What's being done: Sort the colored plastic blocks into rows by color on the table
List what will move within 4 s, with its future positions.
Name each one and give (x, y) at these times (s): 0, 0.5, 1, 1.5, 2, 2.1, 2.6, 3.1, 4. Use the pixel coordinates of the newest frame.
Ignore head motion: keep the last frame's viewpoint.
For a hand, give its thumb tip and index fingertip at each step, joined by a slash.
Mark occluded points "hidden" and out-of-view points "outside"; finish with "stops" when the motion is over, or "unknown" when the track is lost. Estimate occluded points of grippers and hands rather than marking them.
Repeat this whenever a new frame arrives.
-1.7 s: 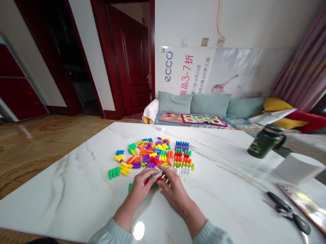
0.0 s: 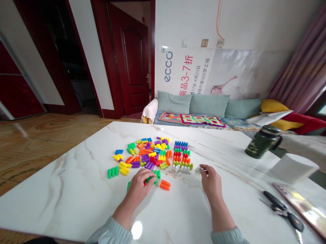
white plastic block: (199, 169) (192, 171) stops
orange plastic block: (165, 185) (165, 185) (166, 187) (133, 173) hidden hidden hidden (126, 178) hidden
green three-peg block: (152, 178) (153, 182) (153, 182) (153, 182) (153, 176) (152, 177) (152, 171) (152, 166) (135, 158)
left hand: (155, 176)/(157, 178) (150, 172)/(152, 169) (134, 165)/(136, 162) (130, 164)/(132, 161) (124, 164)/(126, 160) (125, 164)/(128, 159) (130, 163)/(133, 159) (150, 172)/(151, 165) (131, 168)/(130, 157)
right hand: (202, 169)/(199, 167) (195, 166)/(195, 164) (169, 186)/(165, 184) (155, 170)/(160, 169) (149, 182)/(151, 169) (149, 181)/(152, 170) (152, 172)/(151, 170) (155, 167)/(156, 166) (144, 189)/(140, 182)

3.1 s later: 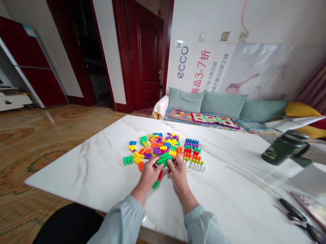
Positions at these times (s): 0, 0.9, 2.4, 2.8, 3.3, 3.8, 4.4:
red plastic block: (160, 175) (159, 174) (196, 156) (188, 168) (185, 170) hidden hidden
green three-peg block: (164, 159) (148, 150) stops
left hand: (162, 164)/(163, 157) (145, 158)/(145, 148) (151, 158)/(154, 154) (151, 159)/(154, 154) (151, 159)/(154, 154) (152, 158)/(156, 154) (152, 159)/(157, 154)
right hand: (168, 159)/(168, 159) (156, 178)/(153, 171) (198, 159)/(194, 157) (191, 168)/(189, 167) (188, 170)/(186, 169) (176, 162)/(173, 160) (170, 155)/(169, 154)

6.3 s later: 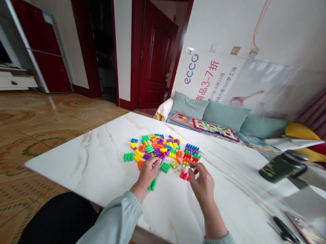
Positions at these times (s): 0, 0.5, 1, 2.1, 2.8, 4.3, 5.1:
red plastic block: hidden hidden (162, 157) (200, 181) stops
right hand: (190, 168)/(188, 165) (166, 153)/(165, 154) (162, 156)/(163, 153) (204, 184)/(201, 178) (158, 183)/(160, 189) (154, 175)/(152, 174) (154, 175)/(152, 175)

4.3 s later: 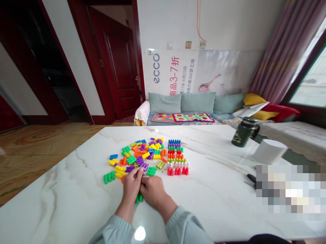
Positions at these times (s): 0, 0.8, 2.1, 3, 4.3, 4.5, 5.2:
left hand: (143, 168)/(144, 169) (143, 168)/(144, 170) (144, 169)/(144, 170) (142, 168)/(145, 170) (144, 167)/(147, 154) (143, 170)/(145, 168) (148, 153)/(149, 145)
right hand: (141, 185)/(140, 184) (141, 185)/(140, 185) (141, 185)/(140, 185) (143, 184)/(141, 187) (142, 180)/(148, 189) (142, 181)/(148, 190) (142, 181)/(146, 191)

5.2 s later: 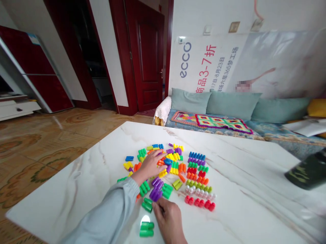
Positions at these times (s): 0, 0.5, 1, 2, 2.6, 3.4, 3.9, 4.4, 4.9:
left hand: (164, 166)/(167, 156) (159, 176)/(164, 174) (180, 172)/(187, 166) (167, 172)/(171, 170) (160, 188)/(154, 193) (151, 195)/(152, 176) (158, 200)/(161, 189) (160, 203)/(162, 191) (143, 192)/(142, 179)
right hand: (154, 202)/(157, 215) (154, 202)/(155, 214) (158, 205)/(153, 208) (155, 200)/(156, 212) (167, 192)/(166, 196) (167, 194)/(167, 191) (165, 194)/(163, 194) (163, 197)/(161, 196) (228, 187)/(220, 181)

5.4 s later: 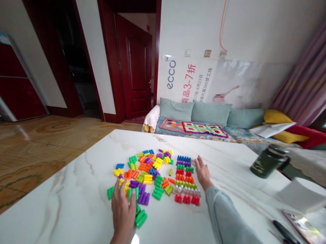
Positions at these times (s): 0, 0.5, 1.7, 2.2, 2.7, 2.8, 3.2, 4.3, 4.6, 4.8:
pile of colored plastic blocks: (146, 171) (143, 174) (134, 173) (135, 170) (123, 175) (120, 177) (121, 181) (123, 174) (129, 166) (126, 164)
left hand: (133, 191)/(126, 179) (142, 192)/(137, 181) (139, 195)/(139, 183) (140, 195)/(139, 183) (136, 192)/(134, 183) (134, 192)/(134, 183) outside/(156, 236) (158, 186)/(160, 176) (160, 166)/(160, 163) (156, 153)/(160, 146)
right hand: (195, 159)/(195, 158) (162, 152)/(155, 153) (143, 182)/(145, 168) (161, 150)/(163, 148) (141, 154)/(142, 150) (155, 162)/(158, 155) (178, 185)/(182, 174) stops

